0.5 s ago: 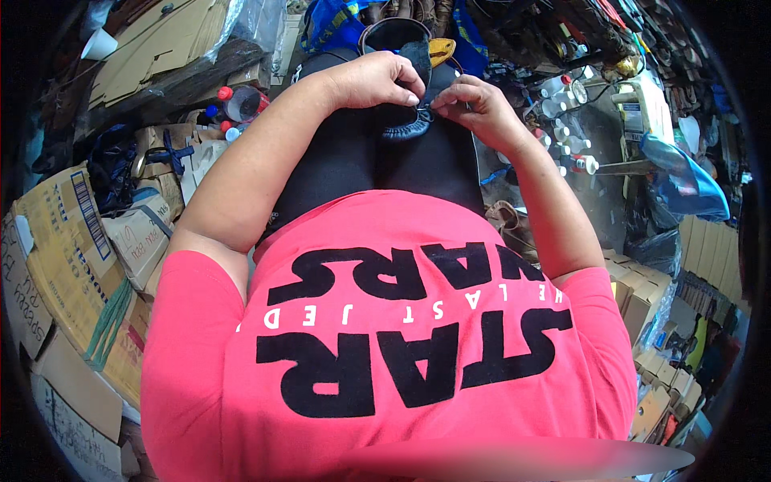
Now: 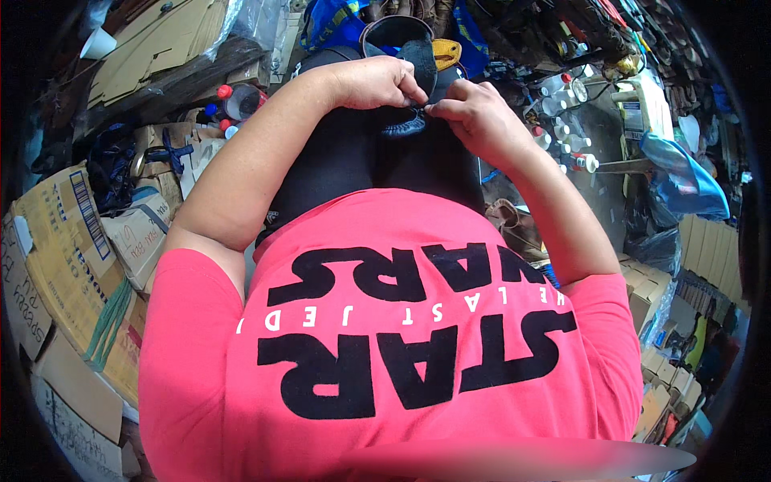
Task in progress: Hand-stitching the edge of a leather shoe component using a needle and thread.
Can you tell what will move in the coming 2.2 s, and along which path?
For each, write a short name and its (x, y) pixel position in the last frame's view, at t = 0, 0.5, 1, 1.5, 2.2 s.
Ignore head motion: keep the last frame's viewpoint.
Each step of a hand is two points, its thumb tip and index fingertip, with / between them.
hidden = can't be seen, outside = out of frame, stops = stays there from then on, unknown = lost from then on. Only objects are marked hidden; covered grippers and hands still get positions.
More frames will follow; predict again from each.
needle with dark thread: (423, 108) (417, 105) (467, 107) (448, 117) (433, 110)
left hand: (405, 108)/(424, 104) (402, 104)/(414, 94) (341, 134)/(350, 106) (394, 124)/(394, 113) (336, 38)/(332, 71)
right hand: (450, 117)/(433, 113) (434, 113)/(427, 110) (553, 93)/(525, 78) (485, 125)/(481, 122) (478, 131)/(492, 138)

